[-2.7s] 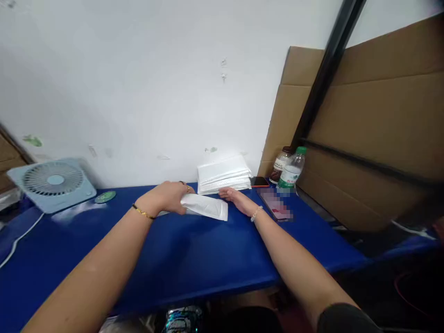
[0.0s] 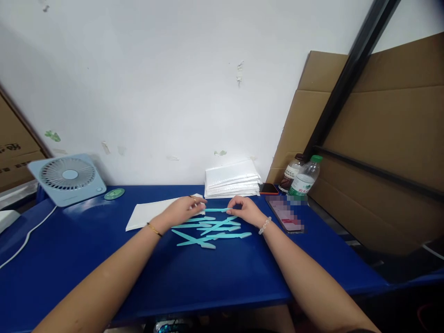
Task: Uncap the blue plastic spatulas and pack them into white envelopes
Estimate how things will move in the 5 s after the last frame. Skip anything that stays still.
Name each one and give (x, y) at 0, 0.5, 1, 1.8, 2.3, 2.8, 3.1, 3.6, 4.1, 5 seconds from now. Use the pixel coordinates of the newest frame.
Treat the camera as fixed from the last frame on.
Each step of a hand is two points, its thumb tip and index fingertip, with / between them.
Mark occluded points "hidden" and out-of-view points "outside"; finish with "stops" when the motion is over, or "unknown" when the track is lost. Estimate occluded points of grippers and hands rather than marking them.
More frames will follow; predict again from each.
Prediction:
blue plastic spatula: hidden hidden (219, 218) (211, 209) (215, 208) hidden hidden hidden hidden hidden
blue plastic spatula: hidden hidden hidden (215, 223) (215, 223) (215, 223) (215, 223) (214, 210) (210, 213) hidden
blue plastic spatula: hidden hidden hidden hidden hidden hidden hidden (195, 226) (194, 226) (211, 213)
left hand: (202, 205)/(204, 203) (218, 206)/(219, 205) (217, 214)/(215, 214) (205, 211)/(207, 210) (209, 212)/(207, 215) (216, 210)/(218, 203) (202, 221)/(201, 217) (202, 210)/(202, 215) (194, 227)/(192, 225) (213, 214)/(210, 215)
right hand: (227, 213)/(229, 212) (237, 208)/(238, 206) (232, 219)/(233, 216) (241, 210)/(242, 208) (225, 212)/(223, 211) (242, 206)/(240, 205) (236, 213)/(236, 214) (236, 211)/(237, 212) (237, 206)/(236, 209) (233, 229)/(234, 225)

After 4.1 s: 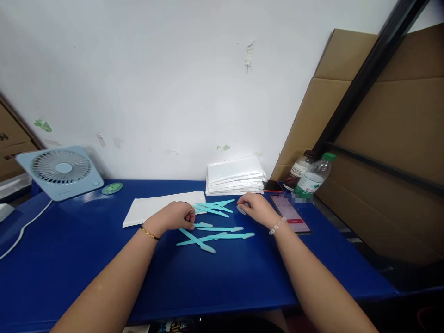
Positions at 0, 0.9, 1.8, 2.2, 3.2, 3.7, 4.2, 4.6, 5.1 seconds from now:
blue plastic spatula: (195, 225) (212, 212) hidden hidden hidden hidden hidden hidden hidden
blue plastic spatula: (219, 229) (220, 230) (211, 212) hidden hidden hidden hidden hidden hidden
blue plastic spatula: (232, 236) (232, 236) (230, 236) (222, 217) hidden hidden hidden hidden hidden
blue plastic spatula: (196, 240) (196, 240) (196, 240) (196, 240) (218, 212) (209, 212) hidden hidden hidden
blue plastic spatula: (202, 240) (202, 240) (202, 240) (202, 240) (202, 240) (202, 240) (206, 231) (208, 212) (211, 205)
clear plastic cap: hidden hidden hidden hidden (216, 240) (216, 240) (220, 229) (234, 204) (235, 201)
left hand: (195, 225)/(193, 223) (214, 212)/(212, 213) (213, 211)/(212, 212) (219, 217)/(214, 220) (213, 211)/(209, 216) (205, 209)/(205, 207) (209, 234)/(205, 234) (211, 215)/(206, 217) (211, 205)/(210, 214)
right hand: (241, 205)/(239, 207) (235, 229)/(237, 225) (249, 240)/(247, 232) (237, 220)/(238, 220) (235, 213)/(237, 213) (246, 204)/(246, 205) (227, 222)/(226, 221) (234, 207)/(232, 206) (238, 196)/(238, 200)

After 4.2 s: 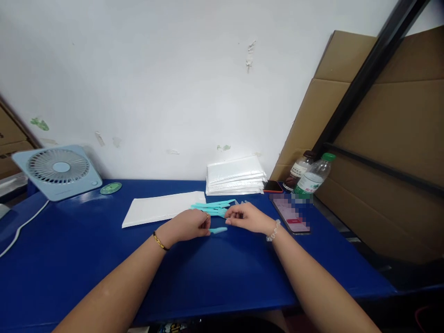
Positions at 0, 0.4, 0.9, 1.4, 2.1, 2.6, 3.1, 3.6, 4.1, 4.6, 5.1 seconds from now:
blue plastic spatula: (207, 231) (208, 212) (211, 205) (213, 205) (214, 237) stops
blue plastic spatula: hidden hidden hidden hidden hidden (212, 209) (213, 209) (216, 229) stops
clear plastic cap: (221, 229) (235, 204) (235, 201) (230, 204) (233, 238) stops
left hand: (209, 234)/(205, 234) (212, 215)/(206, 217) (211, 205)/(210, 214) (212, 209)/(211, 214) (208, 216)/(210, 213) (207, 212)/(206, 214) (206, 212)/(204, 213) (212, 220)/(212, 222) (211, 213)/(210, 213) (210, 208)/(208, 207) (213, 211)/(211, 209)
right hand: (227, 222)/(226, 221) (234, 206)/(233, 205) (238, 196)/(238, 200) (231, 202)/(231, 203) (239, 217)/(240, 217) (237, 212)/(238, 213) (234, 208)/(235, 208) (240, 217)/(240, 218) (240, 212)/(240, 213) (240, 209)/(241, 207) (234, 213)/(235, 212)

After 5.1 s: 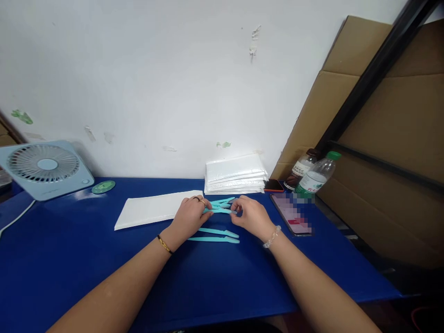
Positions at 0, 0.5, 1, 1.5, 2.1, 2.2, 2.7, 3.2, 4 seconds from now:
left hand: (212, 212)/(210, 210) (212, 215)/(211, 210) (204, 208)/(203, 208) (203, 207)/(202, 208) (203, 207)/(201, 209) (203, 207)/(202, 209) (204, 208)/(203, 210) (205, 208)/(206, 205) (203, 205)/(202, 208)
right hand: (234, 214)/(235, 213) (245, 210)/(243, 211) (240, 206)/(243, 207) (241, 212)/(240, 210) (241, 211)/(238, 210) (239, 211)/(237, 210) (237, 212)/(235, 211) (252, 203)/(250, 205) (237, 207)/(235, 209)

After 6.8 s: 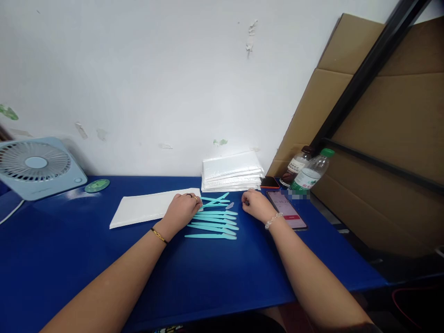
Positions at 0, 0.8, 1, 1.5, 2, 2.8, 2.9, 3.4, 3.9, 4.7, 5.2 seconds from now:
right hand: (247, 204)/(245, 204) (244, 202)/(247, 200) (241, 201)/(243, 203) (234, 203)/(232, 205) (236, 202)/(235, 203) (246, 196)/(245, 196) (245, 196)/(244, 198) (236, 200)/(236, 199) (234, 204)/(232, 204) (243, 190)/(241, 187) (239, 191)/(240, 189)

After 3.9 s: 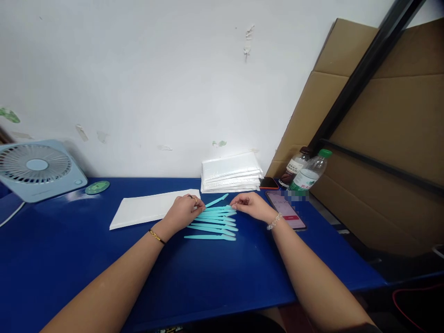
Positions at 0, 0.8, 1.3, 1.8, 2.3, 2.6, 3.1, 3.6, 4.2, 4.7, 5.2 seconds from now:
white padded envelope: (153, 209) (153, 209) (153, 209) (153, 209) (154, 204) (167, 232) (172, 204) (167, 212) (158, 220) stops
bunch of blue plastic spatulas: hidden hidden hidden (213, 225) (219, 229) (220, 229) (230, 213) (230, 209) (224, 209) hidden hidden
left hand: (203, 206)/(202, 211) (202, 202)/(201, 205) (202, 202)/(200, 205) (202, 209)/(200, 203) (172, 209)/(168, 189) (178, 226)/(176, 215) (185, 236)/(189, 200) (194, 228)/(195, 203) (194, 227)/(201, 199) (197, 205)/(194, 178) (196, 220)/(194, 177)
right hand: (233, 205)/(231, 205) (242, 191)/(240, 188) (238, 191)/(238, 190) (227, 215)/(226, 206) (228, 231)/(220, 223) (229, 232)/(224, 226) (235, 219)/(229, 216) (231, 213)/(228, 211) (216, 209)/(212, 208) (196, 194)/(186, 187) unknown

